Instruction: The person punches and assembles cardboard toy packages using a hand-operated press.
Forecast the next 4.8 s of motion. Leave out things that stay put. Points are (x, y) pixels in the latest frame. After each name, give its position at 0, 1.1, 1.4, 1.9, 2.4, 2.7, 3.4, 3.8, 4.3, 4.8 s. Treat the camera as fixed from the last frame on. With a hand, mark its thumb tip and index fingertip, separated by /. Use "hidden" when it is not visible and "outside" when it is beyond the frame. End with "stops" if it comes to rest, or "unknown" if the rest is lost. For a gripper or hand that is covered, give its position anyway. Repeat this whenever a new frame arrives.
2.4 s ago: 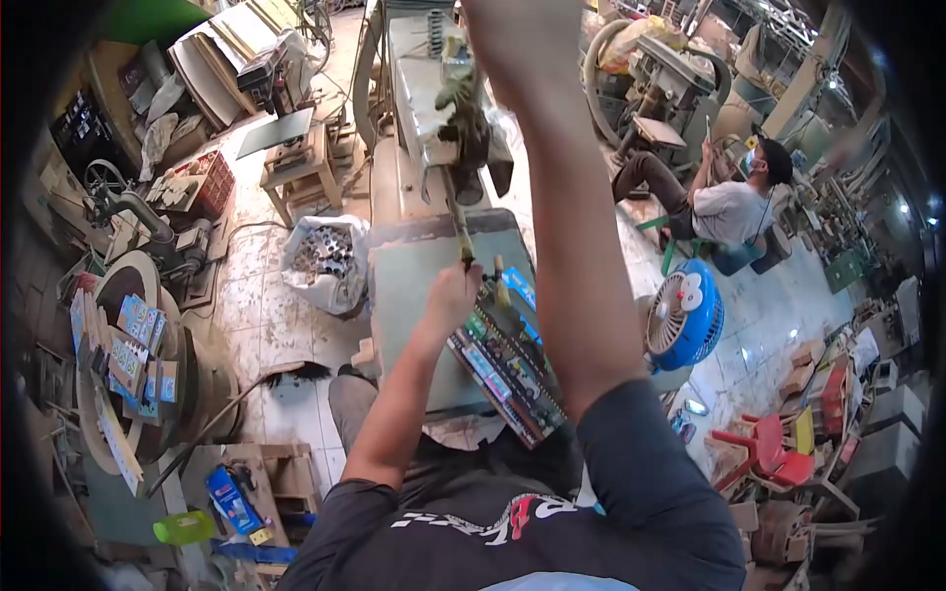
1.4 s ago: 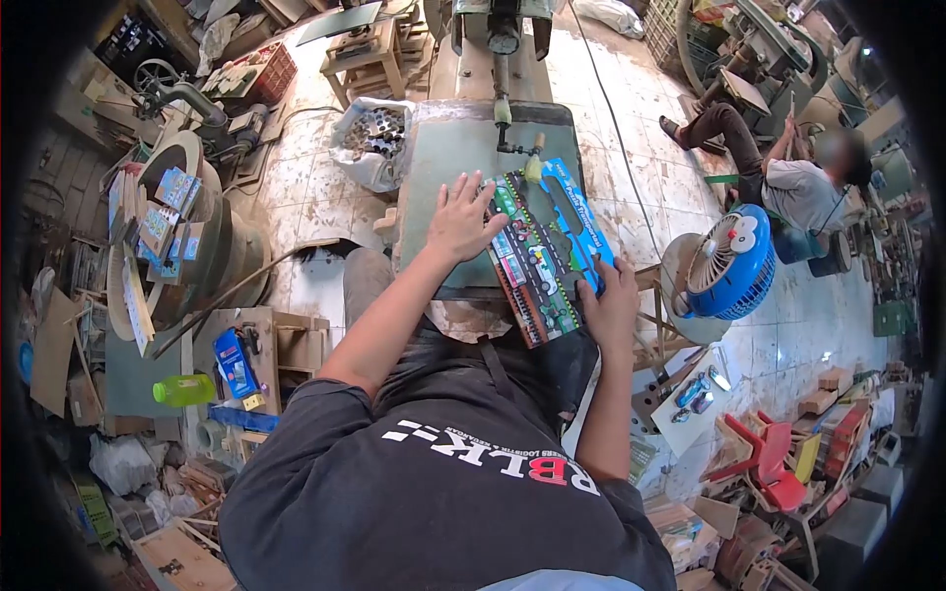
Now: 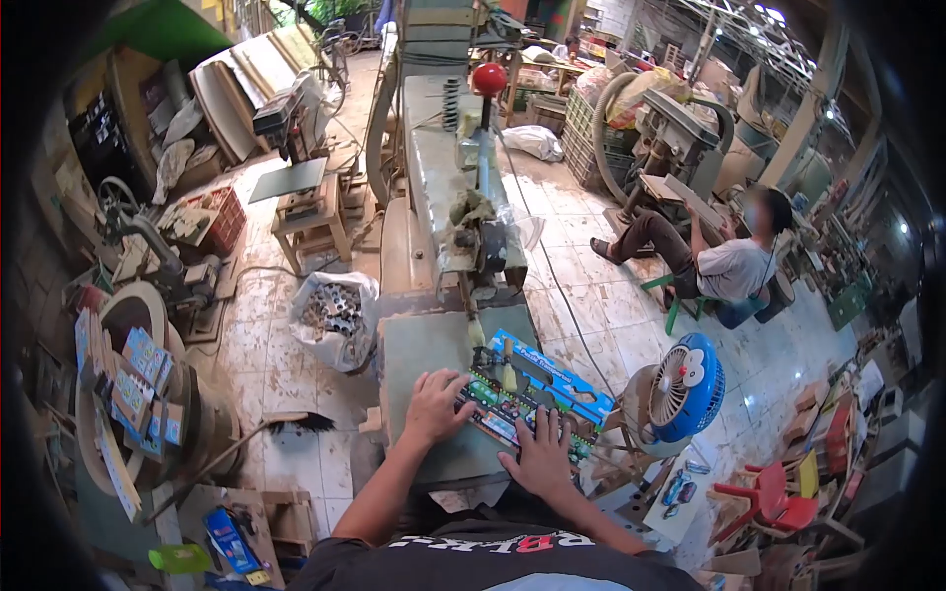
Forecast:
colorful printed transport puzzle board: (535, 399) (548, 399) (550, 405) (550, 412) (539, 411) (531, 402) (537, 398) stops
right hand: (500, 455)/(520, 420) (505, 454)/(518, 425) (516, 451)/(521, 439) (519, 453)/(524, 451) (476, 468)/(478, 462) stops

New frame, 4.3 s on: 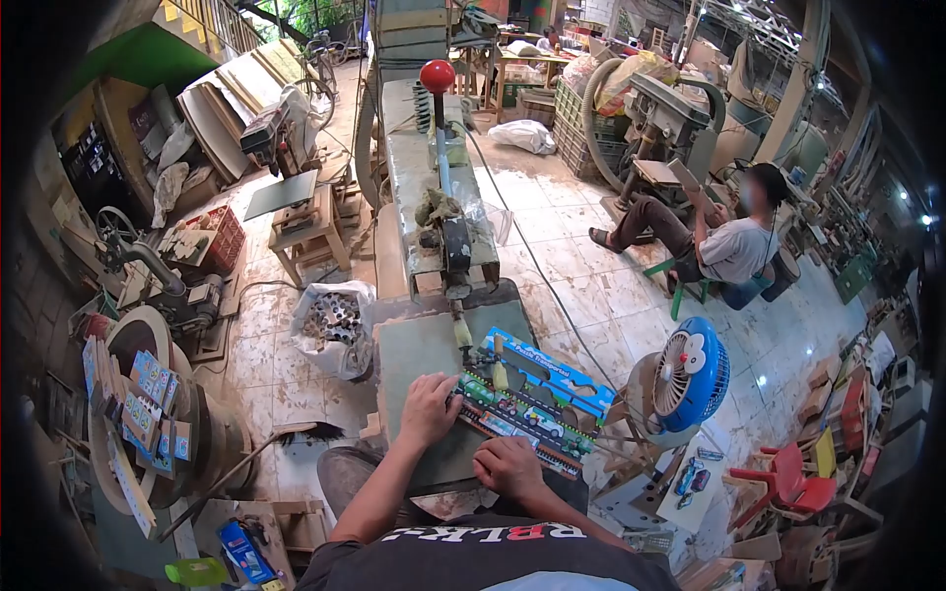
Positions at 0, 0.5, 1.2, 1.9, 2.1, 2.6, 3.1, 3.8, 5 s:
colorful printed transport puzzle board: (534, 400) (534, 400) (534, 400) (536, 402) (535, 403) (536, 403) (536, 404) (534, 389) (512, 357)
left hand: (459, 398)/(456, 377) (458, 400)/(455, 379) (457, 399)/(453, 379) (457, 399)/(452, 380) (457, 400)/(451, 382) (457, 410)/(454, 388) (457, 403)/(452, 382) (459, 405)/(449, 384) (473, 414)/(455, 369)
right hand: (477, 462)/(480, 459) (476, 463)/(480, 460) (476, 463)/(482, 461) (482, 450)/(495, 455) (479, 452)/(491, 455) (477, 464)/(485, 463) (479, 463)/(487, 464) (477, 434)/(493, 394) (481, 415)/(477, 364)

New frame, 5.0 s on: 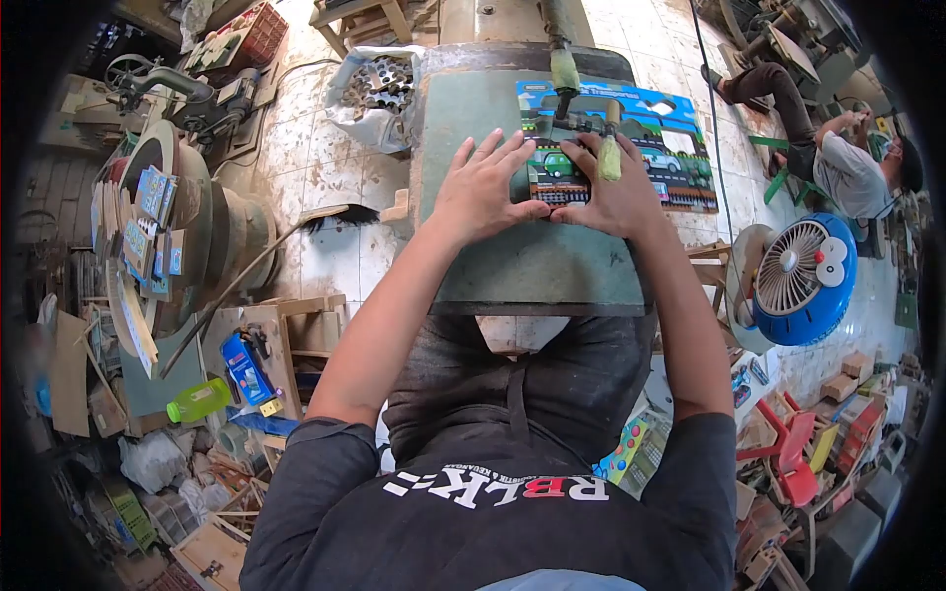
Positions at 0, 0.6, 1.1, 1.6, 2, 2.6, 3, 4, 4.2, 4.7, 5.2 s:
colorful printed transport puzzle board: (616, 148) (604, 133) (604, 132) (615, 146) (622, 161) (621, 178) (623, 189) (622, 168) (623, 184) (623, 194) (605, 240)
left hand: (543, 211)/(531, 143) (553, 211)/(524, 143) (553, 209)/(523, 143) (538, 205)/(527, 140) (533, 204)/(534, 136) (520, 197)/(536, 151) (516, 189)/(533, 155) (523, 187)/(527, 153) (516, 181)/(526, 148) (566, 207)/(510, 164) (541, 207)/(509, 145)
right hand: (554, 216)/(565, 143) (564, 211)/(555, 146) (564, 209)/(555, 145) (565, 213)/(560, 148) (567, 219)/(565, 155) (558, 220)/(568, 161) (550, 217)/(567, 160) (561, 213)/(565, 152) (550, 213)/(565, 156) (648, 171)/(666, 146) (640, 241)/(673, 206)

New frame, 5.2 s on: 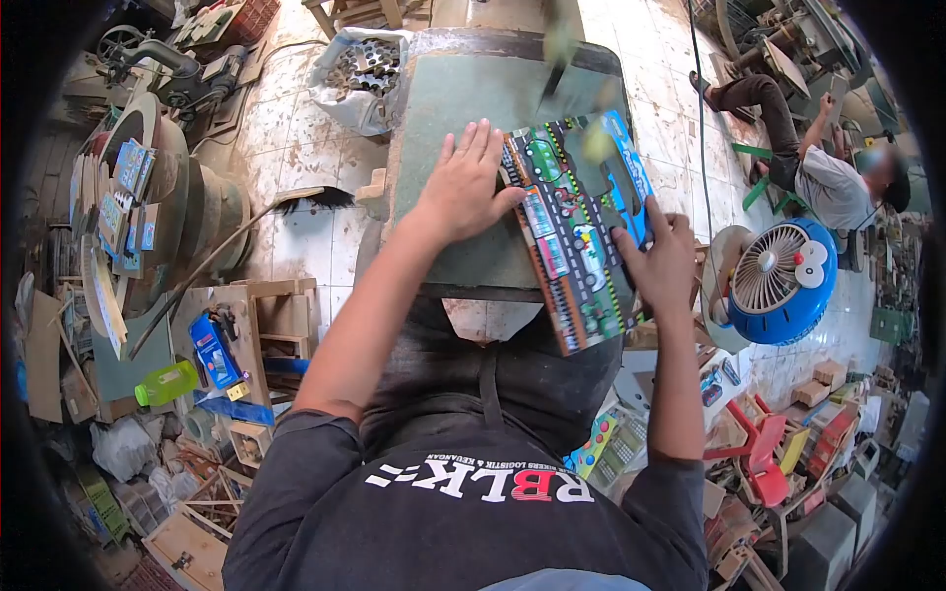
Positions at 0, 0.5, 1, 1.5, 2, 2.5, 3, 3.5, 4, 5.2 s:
colorful printed transport puzzle board: (582, 229) (581, 224) (574, 235) (560, 239) (533, 246) (528, 244) (557, 231) (569, 222) (582, 208) (551, 224)
left hand: (519, 193)/(491, 129) (522, 192)/(489, 130) (511, 183)/(492, 122) (512, 186)/(494, 124) (497, 180)/(508, 119) (496, 176)/(514, 116) unknown
right hand: (618, 233)/(653, 200) (621, 220)/(649, 188) (601, 286)/(640, 233) (576, 352)/(613, 280) (516, 366)/(561, 311) (499, 361)/(548, 315) (569, 354)/(603, 290) (609, 332)/(629, 271) (654, 291)/(661, 235) (547, 180)/(538, 138)

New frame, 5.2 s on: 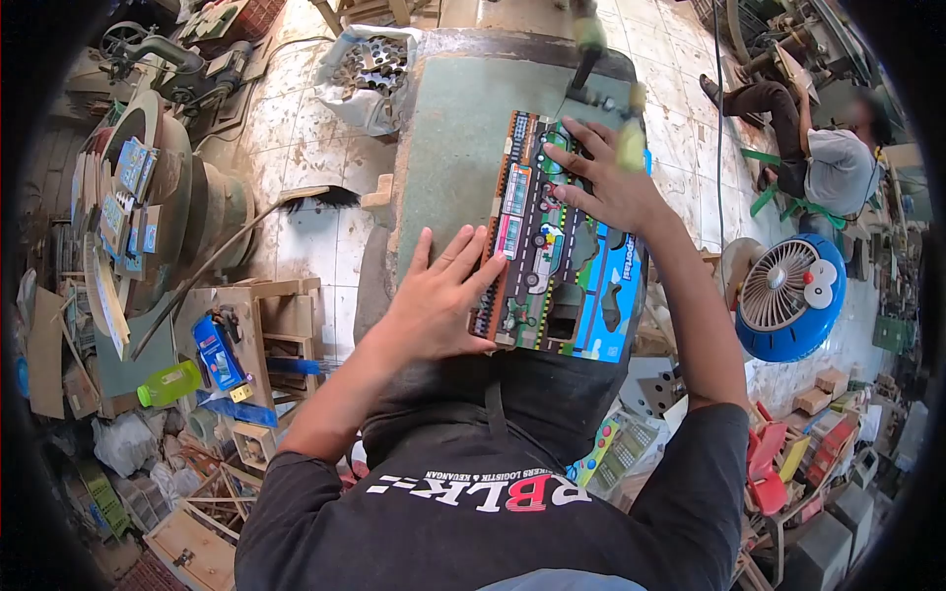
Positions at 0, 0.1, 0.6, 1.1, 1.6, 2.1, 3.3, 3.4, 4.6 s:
colorful printed transport puzzle board: (562, 236) (553, 237) (531, 245) (570, 229) (543, 236) (509, 240) (485, 220) (483, 217) (480, 187)
left hand: (483, 345)/(499, 253) (470, 340)/(490, 248) (412, 313)/(447, 233) (510, 345)/(502, 267) (438, 324)/(463, 250) (481, 379)/(443, 289) (422, 339)/(423, 270) (406, 328)/(412, 258) (367, 241)/(364, 186)
right hand: (559, 190)/(550, 147) (554, 194)/(550, 148) (544, 194)/(558, 152) (557, 180)/(547, 136) (557, 188)/(552, 144) (557, 196)/(558, 150) (554, 191)/(564, 150) (550, 194)/(565, 154) (547, 198)/(565, 163)

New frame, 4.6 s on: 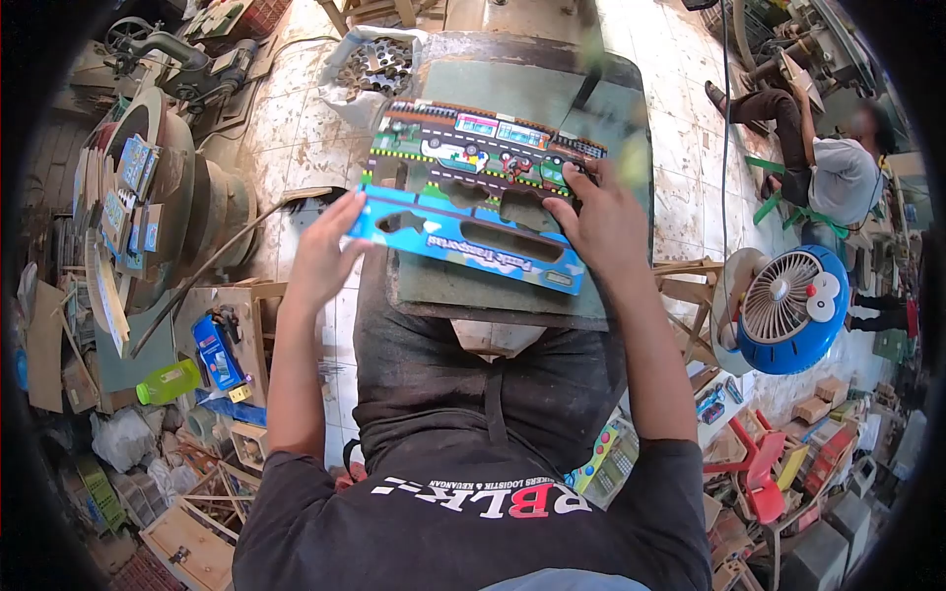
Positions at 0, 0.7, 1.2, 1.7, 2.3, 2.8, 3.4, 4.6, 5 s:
colorful printed transport puzzle board: (480, 194) (482, 193) (481, 179) (484, 162) (476, 184) (480, 178) (485, 167) (505, 136) (520, 131)
left hand: (366, 245)/(364, 190) (372, 244)/(363, 198) (364, 205)/(362, 164) (365, 156)/(373, 121) (378, 249)/(365, 206) (405, 230)/(395, 186) (399, 208)/(397, 164) (470, 239)/(489, 201) (480, 228)/(493, 181)
right hand: (549, 206)/(568, 170) (548, 200)/(567, 163) (548, 198)/(566, 163) (541, 197)/(563, 169) (555, 186)/(562, 150) (553, 186)/(562, 153) (551, 183)/(567, 157) (558, 229)/(560, 179) (546, 226)/(557, 181)

